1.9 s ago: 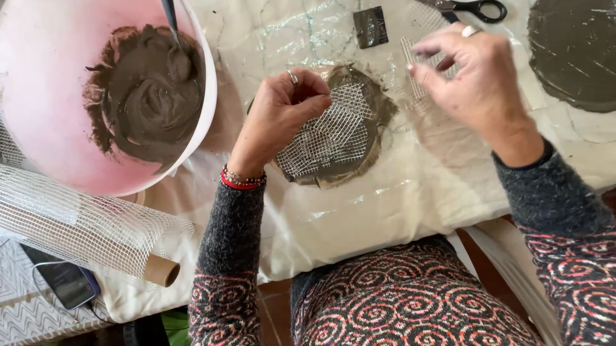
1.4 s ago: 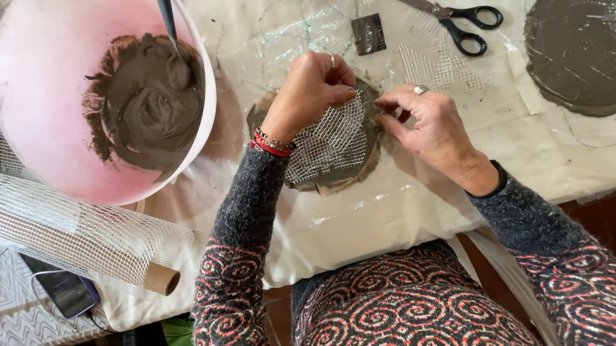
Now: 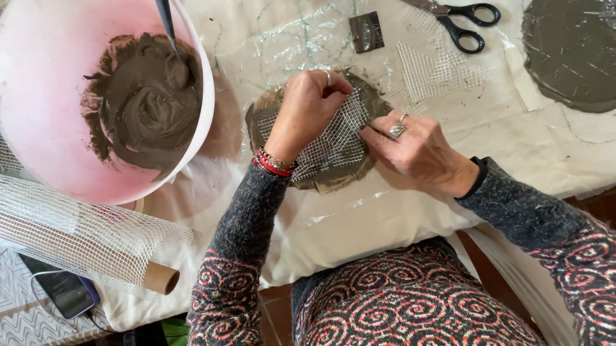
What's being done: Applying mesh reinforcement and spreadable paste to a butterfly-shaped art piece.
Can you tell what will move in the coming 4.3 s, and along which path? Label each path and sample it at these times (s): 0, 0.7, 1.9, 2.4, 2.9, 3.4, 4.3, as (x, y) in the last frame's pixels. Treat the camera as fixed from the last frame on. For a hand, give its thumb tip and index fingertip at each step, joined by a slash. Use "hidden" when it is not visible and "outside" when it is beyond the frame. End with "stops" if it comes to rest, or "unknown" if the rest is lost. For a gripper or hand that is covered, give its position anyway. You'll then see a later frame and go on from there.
tapered white mesh piece: (348, 117) (345, 123) (344, 118) (341, 105) stops
large white mesh offcut: (438, 67) (438, 67) (438, 67) (438, 67) (438, 67) (438, 67) (439, 31)
left hand: (341, 95)/(346, 87) (349, 91)/(352, 81) (354, 83)/(354, 73) (329, 78)/(340, 56) (326, 117)/(344, 81) (352, 97)/(364, 84) (429, 75)/(426, 19)
right hand: (374, 144)/(366, 131) (359, 173)/(350, 161) (358, 164)/(364, 146) (358, 166)/(366, 145) (362, 165)/(366, 144) (452, 76)/(460, 63) (454, 50)/(456, 50)

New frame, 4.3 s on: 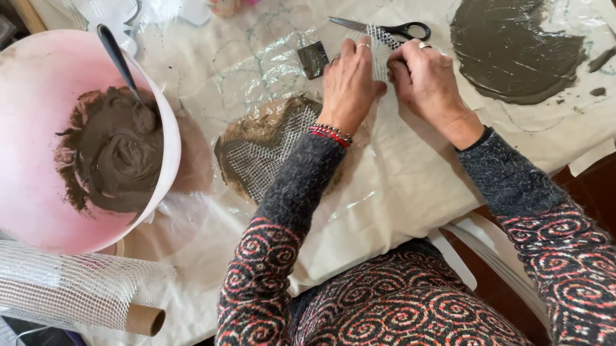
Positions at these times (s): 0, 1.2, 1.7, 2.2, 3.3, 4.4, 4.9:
large white mesh offcut: (382, 46) (397, 36) (397, 36) (397, 36) (397, 36) (397, 36) (373, 51)
small white mesh scrap: hidden (282, 156) (232, 155) (223, 162) (219, 162) (225, 155) (225, 155)
left hand: (377, 86)/(366, 37) (266, 194)/(223, 178) (210, 197)/(181, 189) (224, 196)/(205, 184) (232, 193)/(223, 189) (222, 201)/(211, 199) (232, 187)/(222, 176)
right hand: (393, 62)/(395, 62) (277, 155)/(273, 150) (230, 146)/(226, 143) (218, 157)/(213, 154) (211, 158)/(209, 151) (338, 13)/(333, 11) (382, 72)/(391, 43)

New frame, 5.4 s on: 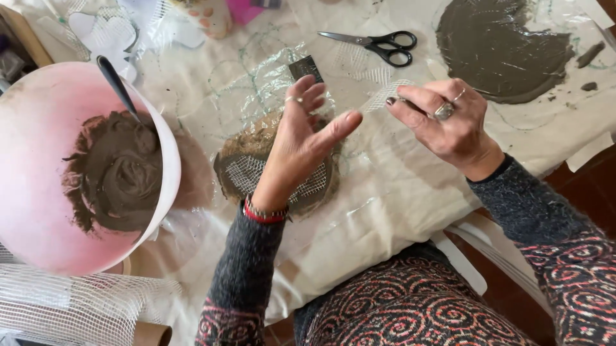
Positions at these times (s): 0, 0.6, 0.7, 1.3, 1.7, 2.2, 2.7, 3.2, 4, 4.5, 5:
large white mesh offcut: (387, 94) (383, 86) (384, 84) (399, 96) (384, 68) (369, 40) stops
small white mesh patch: hidden hidden hidden (382, 91) (236, 106) (232, 197) (231, 177) (231, 170) (228, 176) (230, 178) (226, 168)
left hand: (353, 120)/(314, 77) (374, 89)/(376, 88) (367, 82)/(370, 80) (374, 88)/(384, 78) (224, 117)/(230, 94) (242, 197)/(188, 158) (240, 180)/(210, 150) (222, 171)/(214, 165) (221, 175)/(216, 173) (228, 178)/(222, 176) (229, 179)/(224, 175)
right hand: (399, 103)/(391, 100) (398, 111)/(391, 113) (401, 106)/(397, 111) (405, 74)/(401, 85) (411, 24)/(416, 26) (281, 137)/(267, 127) (248, 164)/(231, 152) (252, 159)/(250, 151) (244, 171)/(248, 161) (252, 175)/(236, 167) (249, 169)/(235, 155)

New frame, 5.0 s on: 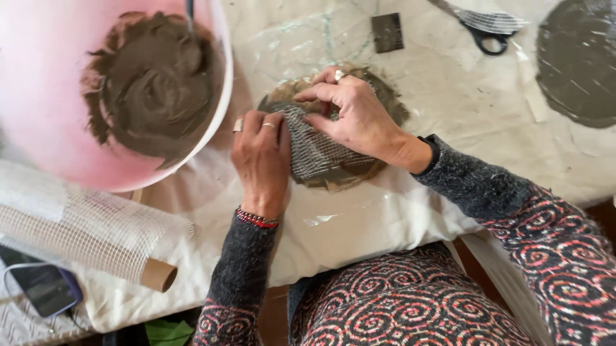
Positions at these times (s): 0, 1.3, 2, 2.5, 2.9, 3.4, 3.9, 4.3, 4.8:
black-handled scissors: (478, 27) (478, 27) (478, 27) (478, 27) (467, 18) (495, 44) (470, 72) (460, 75) (484, 55)
narrow white mesh strip: hidden (388, 120) (362, 118) (393, 71) (371, 55) (390, 29) (431, 38) (426, 57) (387, 93)
left hand: (285, 123)/(283, 117) (352, 133)/(349, 116) (351, 124)/(352, 111) (366, 89)/(366, 87) (361, 85)/(357, 72) (379, 61)/(374, 51) (417, 53)/(395, 37) (421, 59)/(401, 35) (382, 94)/(379, 88)
right hand: (312, 117)/(303, 97) (363, 120)/(367, 110) (448, 54)/(439, 49) (518, 25)/(508, 16) (491, 42)/(498, 29) (517, 74)/(494, 45) (453, 126)/(448, 82) (452, 112)/(445, 82) (481, 88)/(499, 65)

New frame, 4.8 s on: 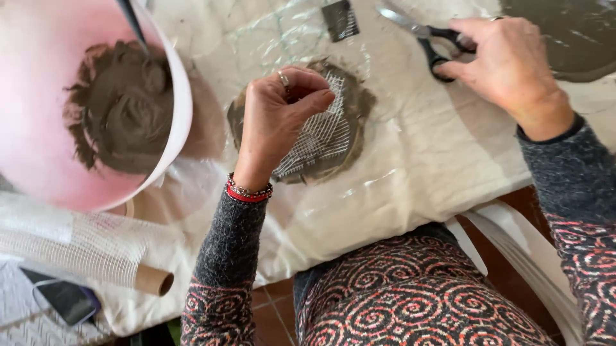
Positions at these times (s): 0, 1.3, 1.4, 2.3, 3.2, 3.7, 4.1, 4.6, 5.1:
black-handled scissors: (426, 36) (412, 34) stops
narrow white mesh strip: (333, 91) (321, 132) (323, 133) (327, 131) hidden hidden hidden hidden hidden
left hand: (329, 93)/(325, 87) (307, 149)/(306, 142) (307, 148)/(307, 144) (313, 158)/(316, 154) (304, 158)/(309, 153) outside outside outside unknown
right hand: (442, 66)/(456, 39) (335, 126)/(324, 111) (335, 126)/(323, 110) (370, 111)/(329, 80) (347, 106)/(316, 79) (256, 23)/outside outside outside outside

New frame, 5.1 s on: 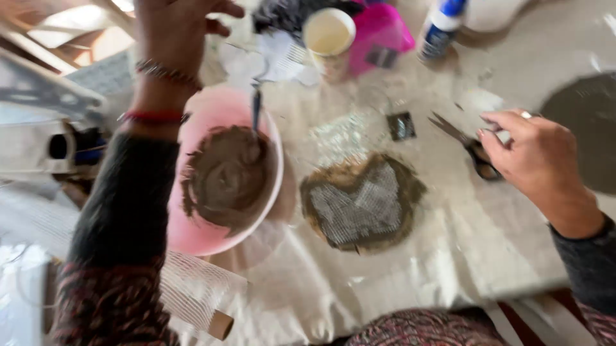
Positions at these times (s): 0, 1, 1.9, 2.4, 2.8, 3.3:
black-handled scissors: (469, 144) (438, 210) (401, 220) (401, 223) (406, 224) (405, 227)
rectangular white mesh piece: hidden (340, 189) (353, 212) (353, 212) (360, 215) (370, 221)
right hand: (479, 132)/(484, 118) (451, 242)/(467, 216) (420, 262)/(432, 236) (422, 257)/(440, 242) (431, 249)/(442, 243) (429, 251)/(450, 239)

